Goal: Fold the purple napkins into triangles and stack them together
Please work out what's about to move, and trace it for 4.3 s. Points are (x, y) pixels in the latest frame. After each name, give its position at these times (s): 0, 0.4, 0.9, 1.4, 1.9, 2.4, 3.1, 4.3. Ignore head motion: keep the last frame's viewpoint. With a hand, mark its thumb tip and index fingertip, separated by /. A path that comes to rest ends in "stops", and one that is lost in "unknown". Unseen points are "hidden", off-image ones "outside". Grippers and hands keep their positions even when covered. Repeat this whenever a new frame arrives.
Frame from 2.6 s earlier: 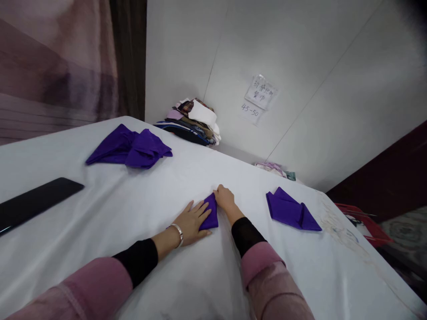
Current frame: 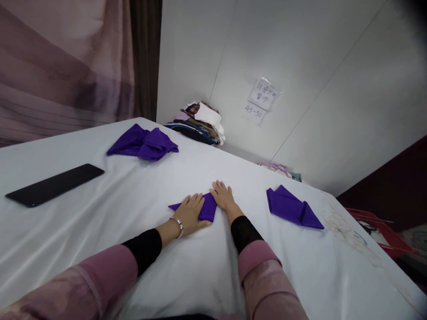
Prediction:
right hand: (210, 190)/(213, 183) (213, 187)/(217, 179) (207, 190)/(209, 183) (222, 186)/(222, 193) (218, 187)/(219, 193) (223, 186)/(222, 188) (207, 200)/(205, 191) (213, 199)/(211, 190)

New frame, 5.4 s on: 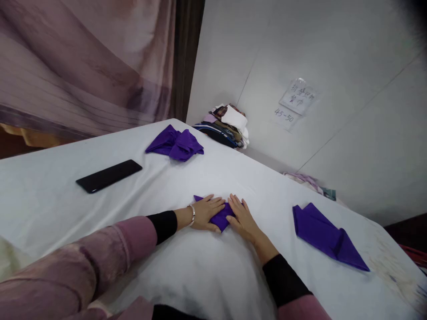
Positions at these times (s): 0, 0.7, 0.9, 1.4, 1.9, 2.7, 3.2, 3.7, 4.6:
purple napkin folded into a triangle: (220, 214) (219, 212) (219, 211) (219, 212) (222, 211) (221, 207) (219, 206) (216, 210) (256, 212)
left hand: (221, 233)/(226, 206) (198, 213)/(197, 194) (198, 209)/(195, 194) (215, 215)/(214, 204) (225, 237)/(224, 210) (214, 217)/(225, 210) (211, 224)/(220, 214) (219, 208)/(228, 217) (259, 205)/(258, 208)

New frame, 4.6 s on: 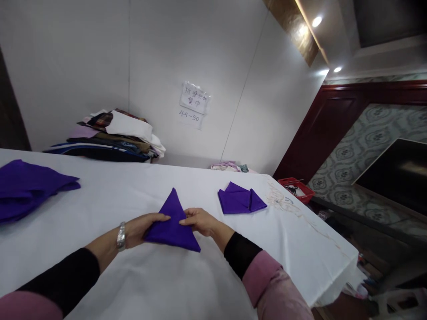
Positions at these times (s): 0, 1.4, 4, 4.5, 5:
purple napkin folded into a triangle: (173, 226) (222, 184) stops
left hand: (173, 217)/(175, 220) (179, 232)/(181, 238) unknown
right hand: (179, 223)/(179, 218) (222, 181)/(224, 180) (211, 178)/(213, 176) (211, 181)/(215, 178) (219, 177)/(221, 177)

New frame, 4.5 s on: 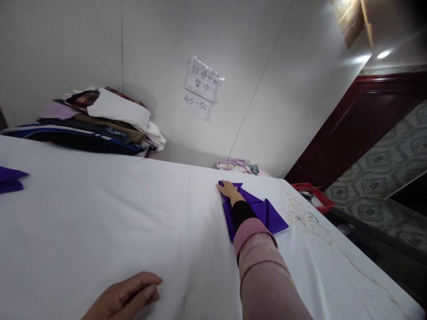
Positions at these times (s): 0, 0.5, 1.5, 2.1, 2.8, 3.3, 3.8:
right hand: (217, 185)/(221, 181) (227, 181)/(230, 181) unknown

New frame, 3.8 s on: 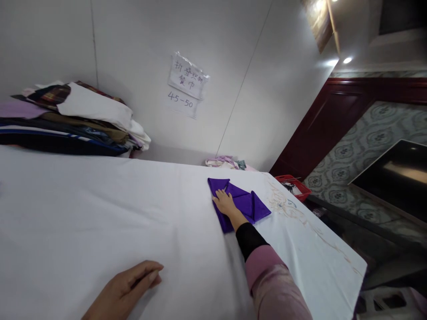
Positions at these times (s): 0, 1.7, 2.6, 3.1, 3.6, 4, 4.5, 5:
right hand: (214, 198)/(214, 192) (208, 184)/(208, 178) outside/(113, 287) outside outside/(106, 296) outside/(81, 318) outside/(100, 295) outside/(112, 293)

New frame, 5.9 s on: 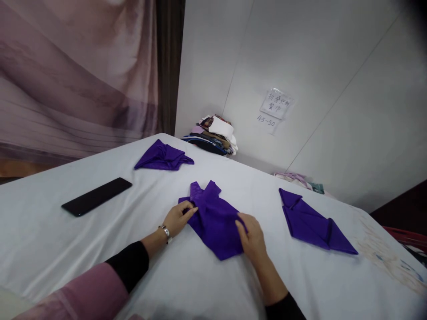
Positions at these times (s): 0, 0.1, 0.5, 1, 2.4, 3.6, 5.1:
loose purple cloth napkin: (215, 220) (217, 220) (224, 219) (218, 217) (207, 225) (245, 174) (232, 234)
left hand: (197, 209)/(193, 214) (198, 211)/(194, 214) (199, 221)/(195, 221) (184, 205)/(184, 205) (182, 263)/(189, 263) (198, 165)/(198, 159) (176, 194)/(184, 191)
right hand: (237, 226)/(235, 215) (227, 233)/(226, 218) (212, 244)/(210, 229) (243, 220)/(236, 216) (263, 231)/(276, 221) (293, 192)/(302, 174) (252, 291)/(245, 280)

